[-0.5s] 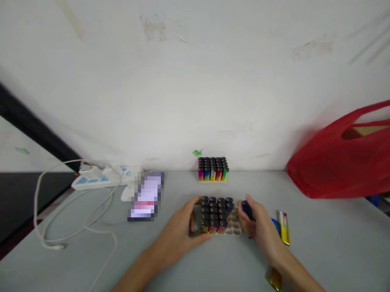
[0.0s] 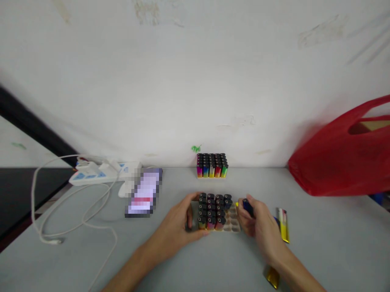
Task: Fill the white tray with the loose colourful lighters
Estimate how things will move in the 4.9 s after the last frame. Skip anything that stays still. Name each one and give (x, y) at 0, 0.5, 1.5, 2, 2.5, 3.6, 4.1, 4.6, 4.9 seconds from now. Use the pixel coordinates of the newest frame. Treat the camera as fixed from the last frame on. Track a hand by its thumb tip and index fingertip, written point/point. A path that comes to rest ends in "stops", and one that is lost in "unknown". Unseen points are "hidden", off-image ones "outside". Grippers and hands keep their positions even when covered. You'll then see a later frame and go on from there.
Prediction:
blue and yellow lighter: hidden (245, 209) (230, 215) stops
blue and yellow lighter: (242, 219) (242, 219) (242, 219) (242, 219) (244, 206) (249, 201) (255, 207) (249, 209) (248, 209)

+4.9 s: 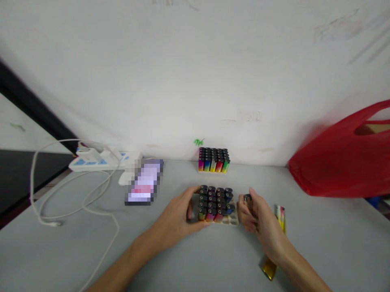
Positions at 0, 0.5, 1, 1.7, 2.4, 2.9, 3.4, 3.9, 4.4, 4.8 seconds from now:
blue and yellow lighter: (249, 203) (249, 200) (250, 198) (232, 201) (228, 201) stops
blue and yellow lighter: hidden hidden hidden hidden (269, 236) (270, 228) (248, 203) (251, 191) (260, 188) (249, 192)

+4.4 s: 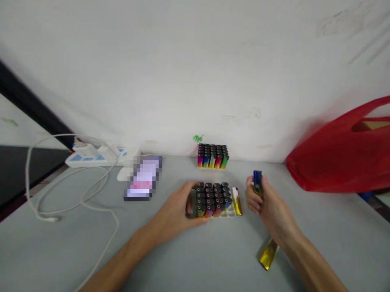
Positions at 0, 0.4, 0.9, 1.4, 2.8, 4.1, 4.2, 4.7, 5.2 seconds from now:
blue and yellow lighter: (258, 183) (248, 187) (257, 195) (248, 191) (252, 197) (254, 198) (255, 197) (246, 194) (230, 210)
right hand: (260, 174)/(247, 186) (242, 188)/(240, 190) (252, 183)/(260, 206) (250, 179)/(245, 199) (249, 183)/(253, 208) (248, 187)/(253, 208) (248, 188)/(255, 206) (244, 185)/(239, 196) (230, 213)/(226, 207)

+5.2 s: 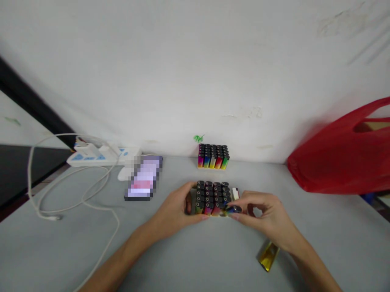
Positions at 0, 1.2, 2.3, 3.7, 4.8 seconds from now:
silver and yellow lighter: (236, 197) (236, 197) (255, 185) (258, 192) (259, 193)
right hand: (230, 214)/(227, 208) (243, 188)/(241, 188) (250, 183)/(246, 189) (255, 181)/(261, 204) (254, 186)/(260, 206)

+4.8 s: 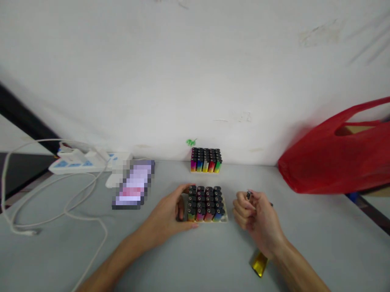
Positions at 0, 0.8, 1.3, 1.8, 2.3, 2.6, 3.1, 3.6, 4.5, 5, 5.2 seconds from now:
silver and yellow lighter: (250, 197) (237, 199) (227, 201) (225, 205) stops
silver and yellow lighter: hidden hidden (270, 210) (270, 210) (268, 216) (268, 219) (244, 203) (243, 200) (249, 197) stops
right hand: (245, 190)/(252, 210) (233, 190)/(225, 189) (224, 200)/(219, 196) (222, 207)/(220, 198) (252, 187)/(252, 187) (265, 197)/(274, 195) (237, 191)/(236, 195) (240, 184)/(233, 195) (245, 184)/(252, 211) stops

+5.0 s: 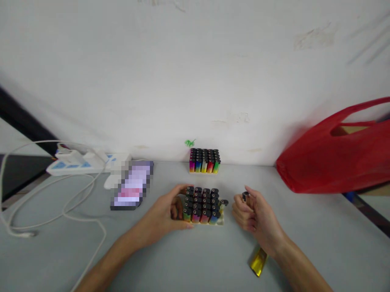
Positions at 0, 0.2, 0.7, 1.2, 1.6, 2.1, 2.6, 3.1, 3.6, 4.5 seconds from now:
silver and yellow lighter: (246, 199) (246, 198) (246, 198) (246, 199) (246, 200) (246, 200) (245, 199) (244, 199) (246, 200) (236, 209)
left hand: (195, 227)/(193, 190) (195, 227)/(193, 189) (195, 235)/(195, 190) stops
right hand: (241, 186)/(250, 211) (241, 187)/(250, 211) (241, 187)/(249, 211) (242, 187)/(249, 212) (240, 190)/(249, 212) (239, 191)/(249, 212) (239, 188)/(248, 211) (239, 188)/(248, 212) (240, 192)/(249, 212) (235, 204)/(233, 206)

